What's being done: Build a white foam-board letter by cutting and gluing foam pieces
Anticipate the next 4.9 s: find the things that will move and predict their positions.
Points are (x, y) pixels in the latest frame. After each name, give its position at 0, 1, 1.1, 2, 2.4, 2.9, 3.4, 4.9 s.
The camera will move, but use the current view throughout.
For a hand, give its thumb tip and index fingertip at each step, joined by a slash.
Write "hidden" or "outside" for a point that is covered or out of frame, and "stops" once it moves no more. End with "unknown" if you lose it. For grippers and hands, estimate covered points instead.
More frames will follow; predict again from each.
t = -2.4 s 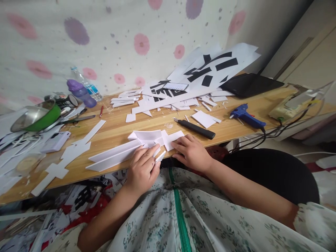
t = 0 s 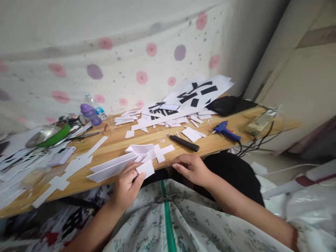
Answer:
blue hot glue gun: (225, 131) (222, 127) (222, 127) (190, 161) (191, 165) (190, 167) (190, 167) (189, 173)
small white foam rectangle: (146, 169) (157, 155) (156, 157) (157, 162) (158, 165) (158, 167) (157, 166) (148, 161)
left hand: (144, 172)/(147, 177) (157, 155)/(159, 163) (156, 157)/(158, 165) (156, 162)/(159, 168) (157, 165)/(160, 172) (157, 165)/(160, 173) (156, 165)/(158, 172) (148, 160)/(151, 165)
right hand: (171, 167)/(170, 169) (224, 133)/(223, 127) (224, 131)/(226, 124) (181, 172)/(182, 175) (181, 174)/(185, 178) (181, 177)/(186, 178) (180, 177)/(186, 178) (180, 184)/(186, 184)

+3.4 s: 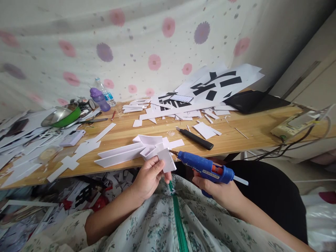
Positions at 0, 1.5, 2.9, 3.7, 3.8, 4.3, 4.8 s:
blue hot glue gun: (205, 167) (203, 174) (219, 161) stops
small white foam rectangle: (166, 161) (158, 155) (163, 145) (165, 140) (162, 141) (166, 142) (167, 139)
left hand: (167, 160)/(167, 167) (158, 154)/(160, 159) (159, 145)/(159, 150) (161, 143)/(160, 135) (159, 144)/(156, 137) (159, 146)/(163, 140) (162, 138)/(161, 140)
right hand: (193, 177)/(199, 179) (192, 185)/(197, 184) (201, 170)/(200, 172) stops

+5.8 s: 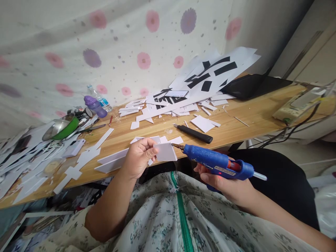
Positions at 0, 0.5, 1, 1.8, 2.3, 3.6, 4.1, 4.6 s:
blue hot glue gun: (218, 162) (216, 165) (214, 169) (245, 115) (237, 122) stops
small white foam rectangle: (165, 152) (161, 150) (157, 147) (168, 134) (169, 140) (162, 146) stops
left hand: (161, 149)/(156, 149) (158, 147)/(153, 148) (153, 145)/(149, 146) (160, 128)/(168, 130) (167, 131)/(176, 135) (153, 145)/(158, 145) stops
right hand: (199, 173)/(201, 172) (199, 176)/(207, 179) (199, 178)/(202, 177) (238, 120)/(250, 120) (190, 133)/(190, 133) (166, 146)/(172, 153) (165, 148)/(171, 155) (165, 149)/(171, 155)

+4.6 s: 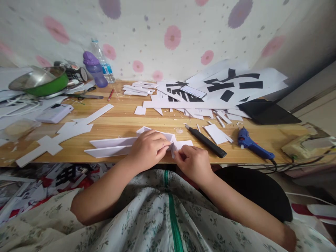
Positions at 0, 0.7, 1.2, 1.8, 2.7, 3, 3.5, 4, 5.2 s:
right hand: (177, 151)/(182, 160) (180, 149)/(184, 157) (183, 141)/(188, 144) (179, 144)/(182, 148) (179, 152)/(180, 155) (178, 153)/(178, 157) (177, 153)/(177, 157) (173, 153)/(175, 144) (175, 153)/(173, 145)

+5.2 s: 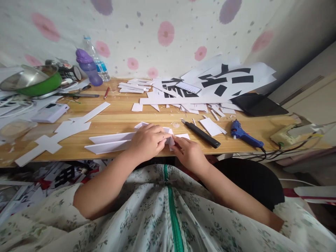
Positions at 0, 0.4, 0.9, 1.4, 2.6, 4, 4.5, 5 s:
blue hot glue gun: (245, 135) (245, 135) (245, 135) (245, 135) (245, 135) (245, 135) (241, 133) (231, 130)
small white foam rectangle: (171, 142) (171, 143) (171, 143) (173, 139) (173, 139) (177, 145) (175, 141) (174, 144)
white foam-board letter with raised walls: (127, 141) (127, 141) (127, 141) (127, 141) (149, 138) (155, 129) (162, 130) (158, 123)
left hand: (164, 138)/(171, 136) (164, 137)/(171, 137) (164, 137)/(171, 137) (162, 139)/(165, 134) (159, 146)/(165, 136) (144, 119)/(148, 117) (165, 120)/(168, 123) (167, 130)/(171, 137)
right hand: (173, 146)/(170, 138) (175, 146)/(168, 141) (174, 146)/(167, 141) (233, 132)/(229, 130) (244, 157)/(239, 155) (254, 139)/(253, 133) (246, 138)/(246, 134) unknown

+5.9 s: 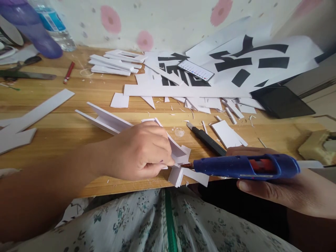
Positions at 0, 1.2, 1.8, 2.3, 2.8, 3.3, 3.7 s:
blue hot glue gun: (244, 167) (249, 172) outside (275, 148) (286, 154) stops
right hand: (235, 182)/(238, 185) (239, 189)/(231, 182) (315, 147)/(311, 146) (280, 158)/(284, 146) (206, 194)/(194, 183) (192, 186)/(181, 178) (190, 187)/(180, 179)

